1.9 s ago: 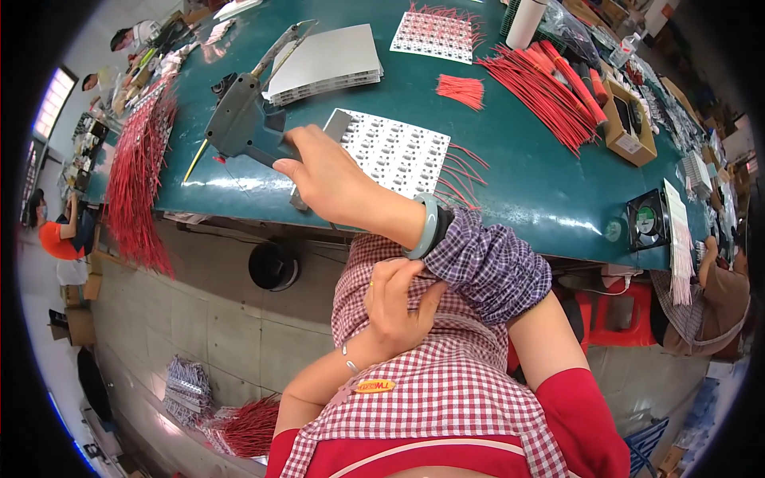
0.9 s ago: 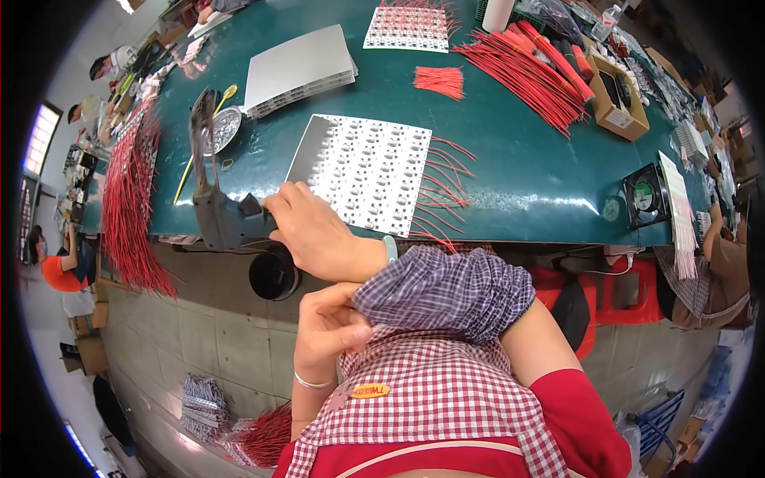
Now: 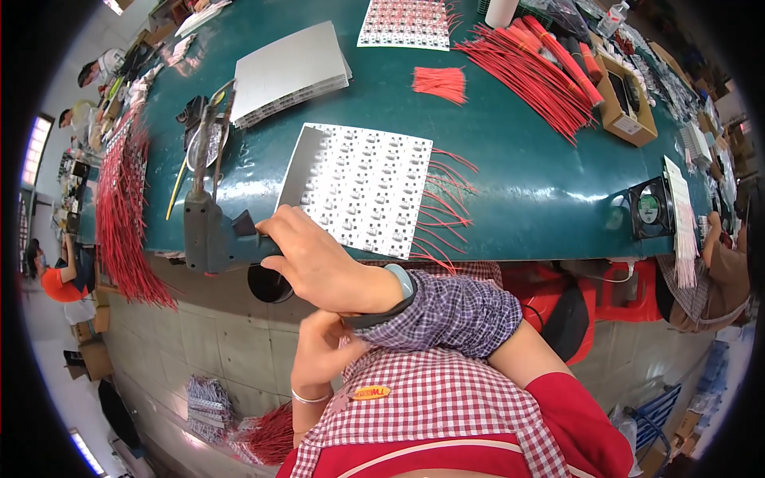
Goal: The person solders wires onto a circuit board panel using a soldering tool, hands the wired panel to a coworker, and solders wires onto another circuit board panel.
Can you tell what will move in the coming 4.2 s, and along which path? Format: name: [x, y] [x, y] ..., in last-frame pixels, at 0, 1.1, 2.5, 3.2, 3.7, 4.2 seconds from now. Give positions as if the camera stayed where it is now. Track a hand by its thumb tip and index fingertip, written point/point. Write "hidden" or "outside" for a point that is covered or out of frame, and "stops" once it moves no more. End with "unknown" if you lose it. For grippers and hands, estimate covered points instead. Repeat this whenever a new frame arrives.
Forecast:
dark green soldering gun: [208, 232] [200, 224] [220, 226] [225, 224] [254, 216] [325, 232]
small bunch of short red wires: hidden hidden [437, 86] [430, 79] [429, 109] [415, 153]
left hand: [363, 337]/[351, 306] [347, 300]/[338, 284] [266, 233]/[250, 206] [274, 234]/[258, 204] [292, 239]/[267, 209] [349, 254]/[326, 224]
right hand: [270, 260]/[262, 228] [254, 269]/[250, 238] [441, 88]/[439, 82] [444, 82]/[433, 76] [435, 128]/[435, 124] [435, 159]/[421, 146]

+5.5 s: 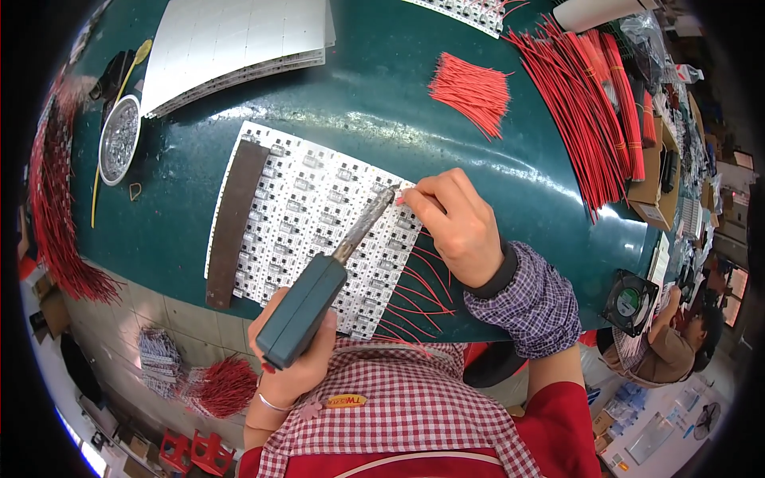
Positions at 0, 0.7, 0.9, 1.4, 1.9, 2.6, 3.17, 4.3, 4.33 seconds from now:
dark green soldering gun: [306, 301] [306, 298] [302, 300] [304, 301] [308, 299] [295, 320] [297, 318] stops
small bunch of short red wires: [403, 198] [404, 198] [408, 200] [397, 212] [398, 210] [396, 211] [395, 220] stops
left hand: [326, 317]/[317, 299] [330, 315]/[319, 293] [327, 314]/[314, 293] [327, 316]/[316, 295] [327, 316]/[320, 299] [322, 327]/[312, 311] [321, 328]/[307, 308] [321, 332]/[311, 315] [322, 331]/[312, 315]
right hand: [424, 212]/[412, 192] [425, 212]/[418, 194] [427, 216]/[421, 194] [418, 225]/[410, 205] [419, 222]/[411, 205] [420, 222]/[408, 204] [420, 225]/[407, 213] stops

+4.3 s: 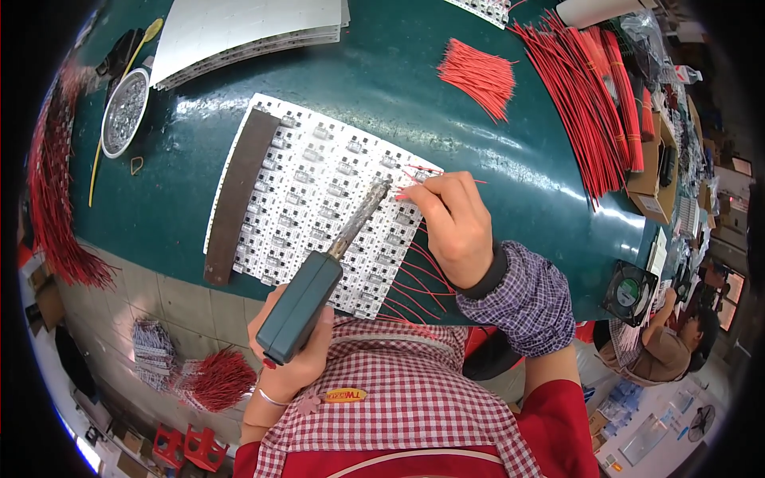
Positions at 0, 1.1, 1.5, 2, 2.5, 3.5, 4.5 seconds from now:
dark green soldering gun: [302, 301] [298, 303] [300, 302] [315, 296] [297, 304] [306, 309] [289, 323]
left hand: [323, 312]/[314, 294] [323, 314]/[310, 295] [322, 314]/[312, 296] [327, 308]/[319, 299] [317, 314]/[309, 298] [320, 323]/[314, 308] [312, 327]/[302, 310]
right hand: [426, 208]/[413, 190] [418, 210]/[415, 192] [423, 218]/[411, 200] [418, 221]/[406, 199] [418, 222]/[406, 200] [420, 222]/[407, 208] [418, 221]/[403, 206]

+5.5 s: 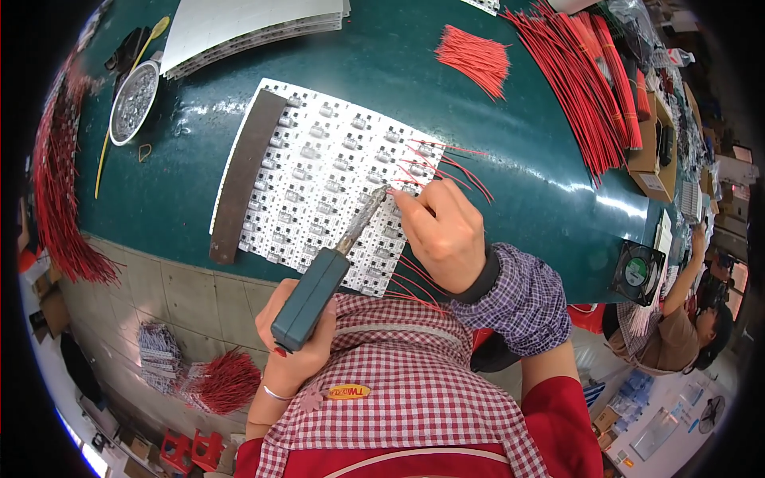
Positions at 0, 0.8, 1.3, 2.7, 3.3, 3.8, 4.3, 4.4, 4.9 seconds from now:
dark green soldering gun: [313, 294] [300, 310] [311, 307] [310, 311] [293, 311] [280, 311] [303, 311] [303, 311] [178, 294]
small bunch of short red wires: [393, 192] [393, 201] [392, 202] [390, 210] [391, 209] [385, 209] [387, 209] [388, 209] hidden
left hand: [327, 306]/[321, 297] [320, 318]/[312, 301] [324, 318]/[316, 303] [321, 320]/[316, 309] [97, 391]/[89, 382] [303, 320]/[292, 300] [318, 316]/[313, 306] [319, 317]/[314, 307] [214, 294]/[187, 276]
right hand: [412, 215]/[404, 195] [418, 212]/[404, 199] [415, 213]/[402, 201] [408, 225]/[396, 212] [403, 225]/[394, 213] [406, 231]/[389, 212] [405, 242]/[397, 212] [406, 242]/[398, 212] [410, 235]/[397, 209]

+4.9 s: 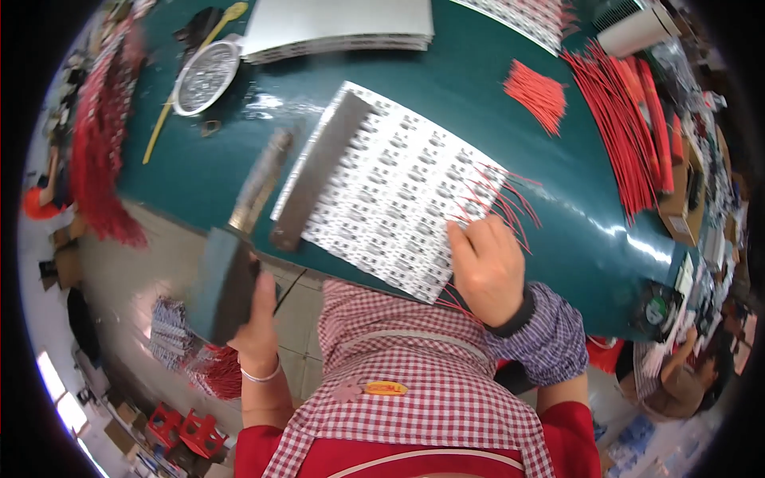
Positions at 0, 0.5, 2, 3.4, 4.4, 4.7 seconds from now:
dark green soldering gun: [225, 275] [171, 202] [220, 272] [360, 310] [351, 319] [351, 321]
small bunch of short red wires: hidden hidden [539, 75] [449, 223] [448, 223] [448, 234]
left hand: [263, 281]/[238, 259] [206, 199]/[191, 192] [261, 266]/[244, 256] [377, 324]/[370, 306] [370, 327]/[366, 313] [370, 328]/[364, 313]
right hand: [461, 251]/[453, 225] [421, 291]/[395, 266] [550, 84]/[545, 75] [472, 231]/[458, 218] [470, 233]/[456, 216] [469, 248]/[458, 225]

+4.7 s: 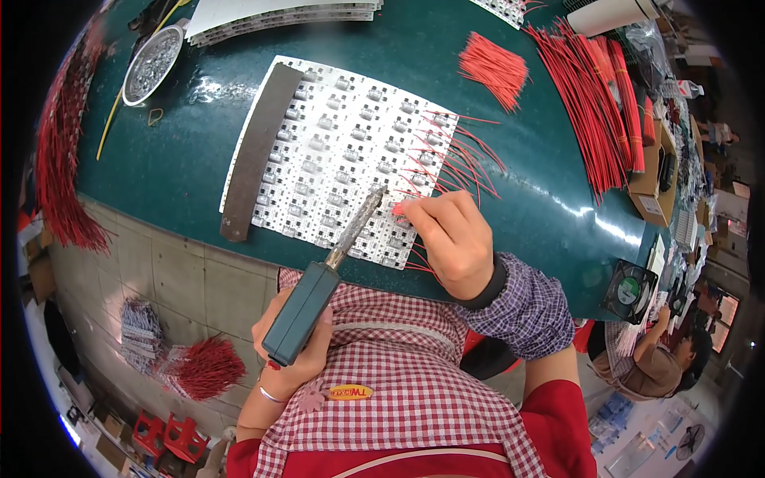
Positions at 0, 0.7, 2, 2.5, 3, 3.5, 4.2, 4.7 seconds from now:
small bunch of short red wires: [399, 212] [395, 207] [407, 213] [395, 221] [392, 218] [393, 218] [387, 223] [386, 225]
left hand: [323, 315]/[316, 299] [327, 313]/[318, 294] [320, 318]/[313, 300] [315, 324]/[307, 305] [321, 322]/[316, 306] stops
right hand: [424, 226]/[410, 201] [416, 233]/[407, 205] [431, 234]/[425, 212] [426, 228]/[410, 215] [425, 225]/[406, 210] [423, 226]/[406, 211] [413, 244]/[402, 223] [408, 247]/[397, 223]

